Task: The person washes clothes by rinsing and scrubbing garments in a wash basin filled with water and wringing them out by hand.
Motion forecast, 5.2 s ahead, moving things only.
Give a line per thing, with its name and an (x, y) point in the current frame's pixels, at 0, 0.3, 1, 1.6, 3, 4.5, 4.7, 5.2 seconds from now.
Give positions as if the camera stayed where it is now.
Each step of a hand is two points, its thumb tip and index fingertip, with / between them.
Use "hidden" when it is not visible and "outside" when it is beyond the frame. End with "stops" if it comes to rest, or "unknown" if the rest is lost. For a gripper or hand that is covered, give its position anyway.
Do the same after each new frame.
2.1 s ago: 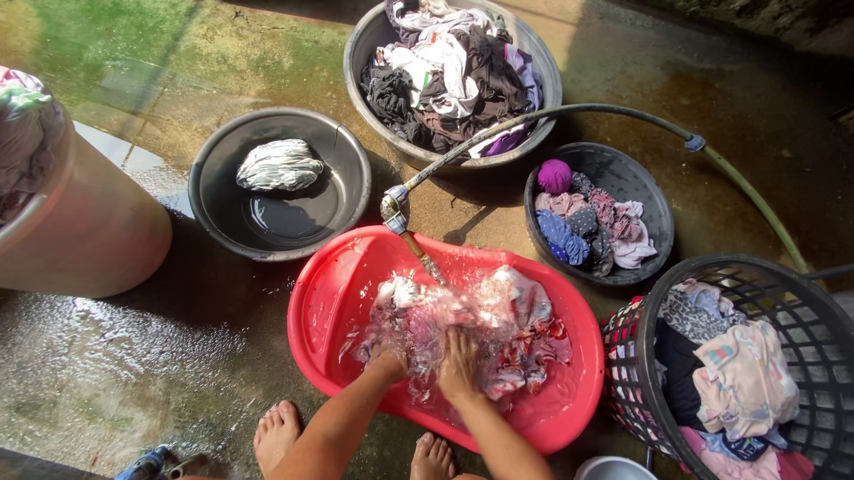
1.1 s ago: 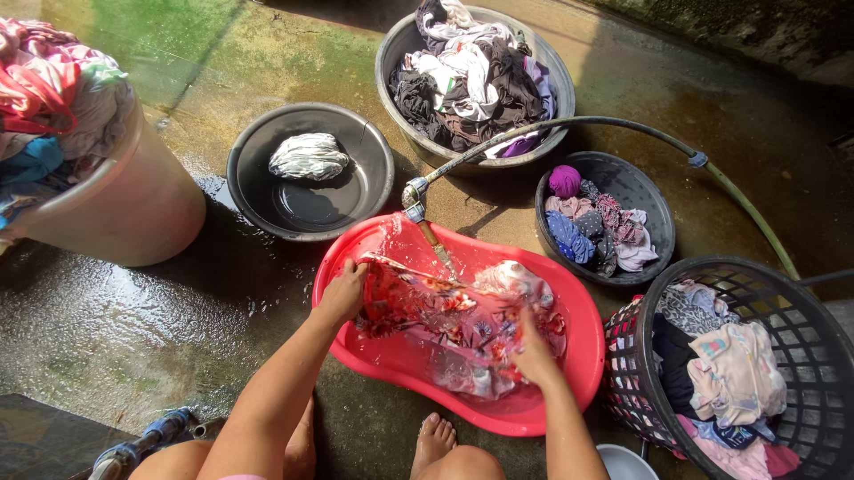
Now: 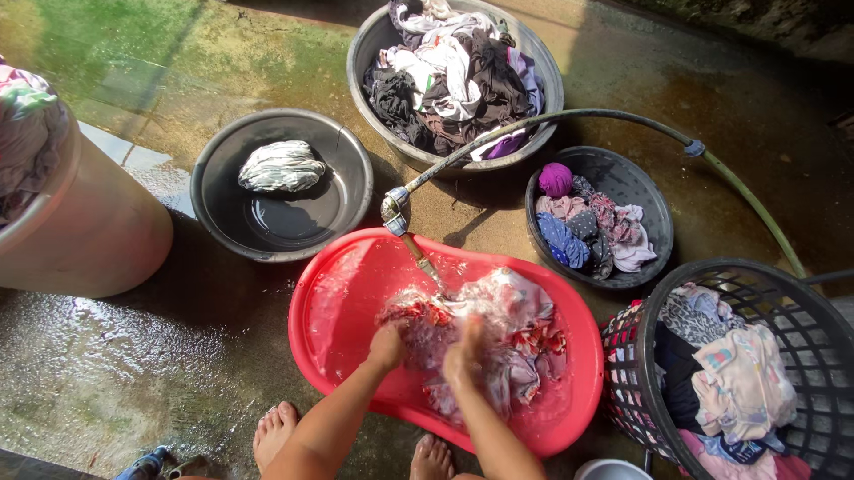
red and pink floral garment: (474, 340) (461, 342) (457, 341) (460, 341) (434, 345) (447, 351) (446, 342) (445, 338)
left hand: (403, 347)/(406, 342) (391, 340)/(391, 329) (366, 318)/(381, 300) (399, 361)/(408, 328) (324, 353)/(324, 279) (362, 323)/(361, 293) (335, 287)/(337, 253) (380, 352)/(396, 323)
right hand: (468, 336)/(476, 310) (463, 364)/(465, 351) (521, 359)/(535, 323) (443, 358)/(453, 324) (517, 375)/(544, 348) (504, 369)/(491, 335) (560, 377)/(548, 335) (485, 359)/(486, 324)

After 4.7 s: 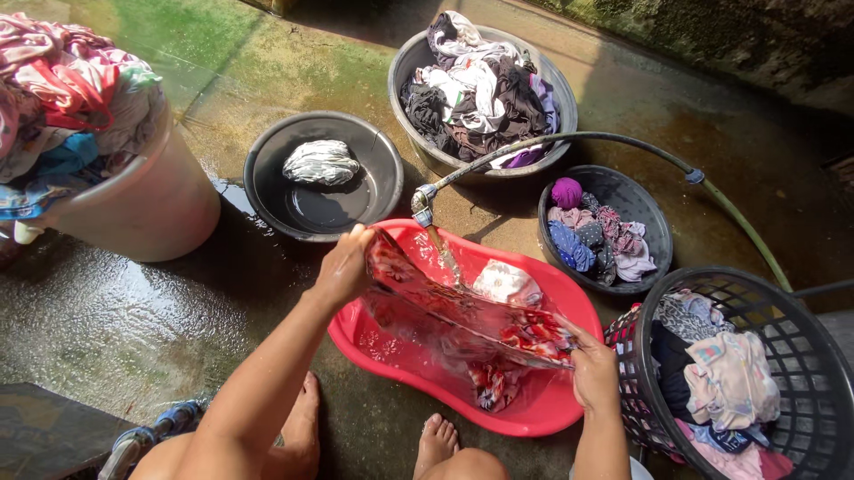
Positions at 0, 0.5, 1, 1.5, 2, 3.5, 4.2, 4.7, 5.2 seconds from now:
red and pink floral garment: (467, 320) (462, 326) (463, 332) (459, 333) (463, 328) (461, 332) (474, 365) (456, 331) (433, 306)
left hand: (372, 263)/(376, 233) (401, 335)/(417, 310) (407, 345)/(406, 327) (412, 358)/(414, 348) (383, 277)/(389, 253) (401, 358)/(409, 349) (471, 314)/(469, 295) (432, 329)/(421, 330) (391, 235)/(408, 235)
right hand: (568, 360)/(559, 321) (498, 347)/(501, 314) (466, 348)/(475, 310) (468, 372)/(458, 352) (561, 358)/(556, 323) (482, 348)/(476, 330) (465, 320)/(459, 275) (481, 365)/(484, 329) (410, 311)/(410, 303)

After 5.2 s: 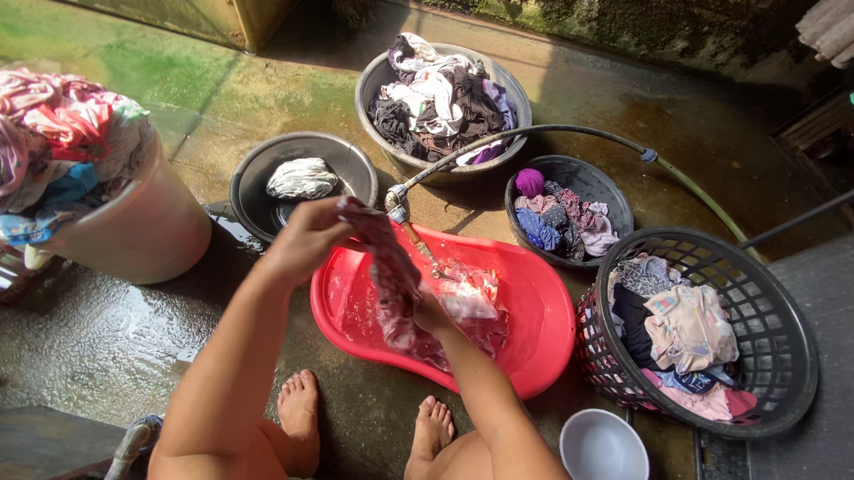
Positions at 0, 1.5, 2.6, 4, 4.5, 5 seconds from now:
red and pink floral garment: (414, 291) (450, 299) (436, 261) (449, 269) (415, 283) (404, 285)
left hand: (358, 221)/(374, 220) (442, 303)/(444, 267) (406, 243)/(423, 233) (399, 245)/(426, 246) (426, 238)/(437, 260) (426, 271)/(427, 272)
right hand: (398, 305)/(398, 298) (467, 272)/(447, 280) (482, 253)/(445, 249) (488, 244)/(483, 241) (399, 316)/(413, 299) (361, 334)/(365, 323)

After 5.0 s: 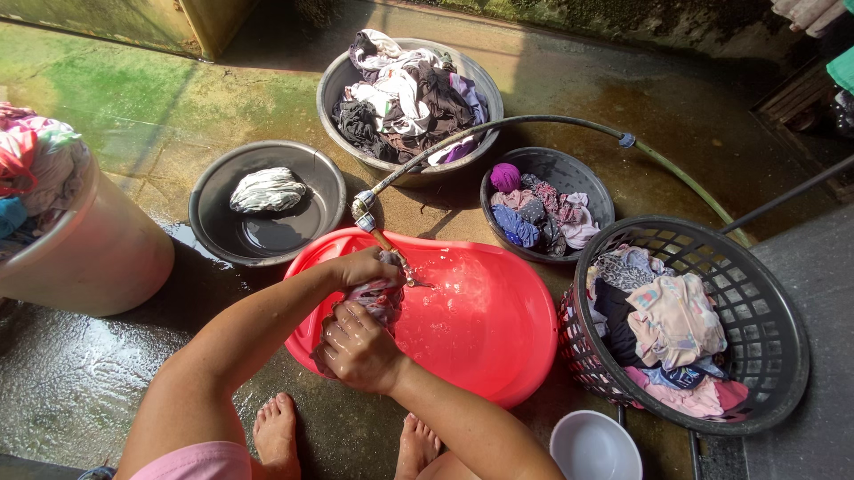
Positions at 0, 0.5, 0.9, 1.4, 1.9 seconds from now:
red and pink floral garment: (374, 299) (376, 310) (379, 311) (427, 282) (480, 242)
left hand: (398, 281)/(400, 281) (408, 290)/(398, 292) (408, 291)/(398, 291) (387, 247)/(422, 272) (433, 225)/(448, 229)
right hand: (326, 356)/(329, 344) (324, 345)/(333, 334) (328, 348)/(333, 338) (459, 244)/(454, 242) (518, 246)/(518, 236)

